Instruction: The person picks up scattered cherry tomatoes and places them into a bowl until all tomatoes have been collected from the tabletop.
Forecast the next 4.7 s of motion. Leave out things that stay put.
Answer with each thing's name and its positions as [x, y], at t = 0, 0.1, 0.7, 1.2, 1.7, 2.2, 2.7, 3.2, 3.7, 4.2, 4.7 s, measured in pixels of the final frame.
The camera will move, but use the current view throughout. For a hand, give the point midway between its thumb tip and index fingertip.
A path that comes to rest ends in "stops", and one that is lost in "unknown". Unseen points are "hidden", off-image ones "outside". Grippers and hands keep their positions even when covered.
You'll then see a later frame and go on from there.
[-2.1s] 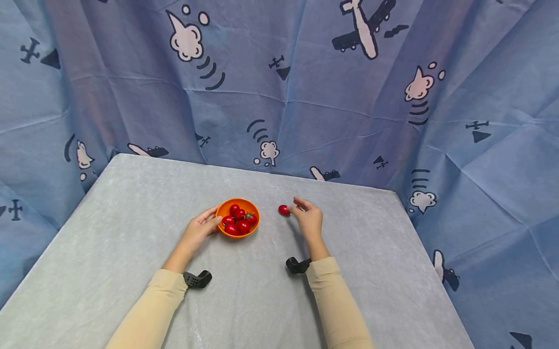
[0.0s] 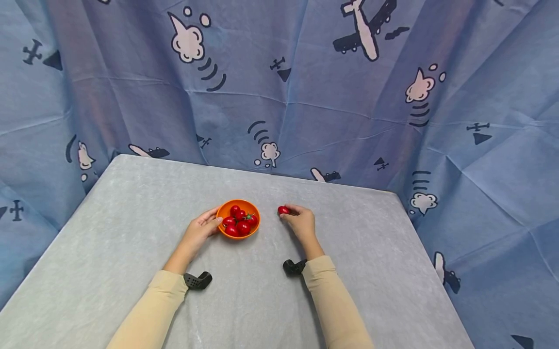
red cherry tomato: [283, 210] [281, 210] [275, 209] [269, 207] [259, 207] [246, 209] [237, 210] [235, 212] [232, 214] [231, 216] [226, 218]
right hand: [292, 210] [291, 210] [284, 209] [278, 206] [267, 206] [254, 208] [245, 210] [243, 211] [241, 213] stops

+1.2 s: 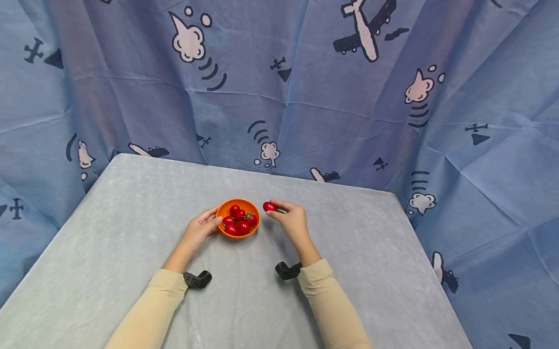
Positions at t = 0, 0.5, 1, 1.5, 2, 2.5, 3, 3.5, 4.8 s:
red cherry tomato: [269, 207] [259, 206] [246, 208] [237, 210] [235, 211] [232, 214] [230, 215] [226, 217] [225, 218]
right hand: [278, 206] [267, 205] [254, 207] [245, 209] [243, 210] [241, 213] [239, 213] [240, 213] [278, 218]

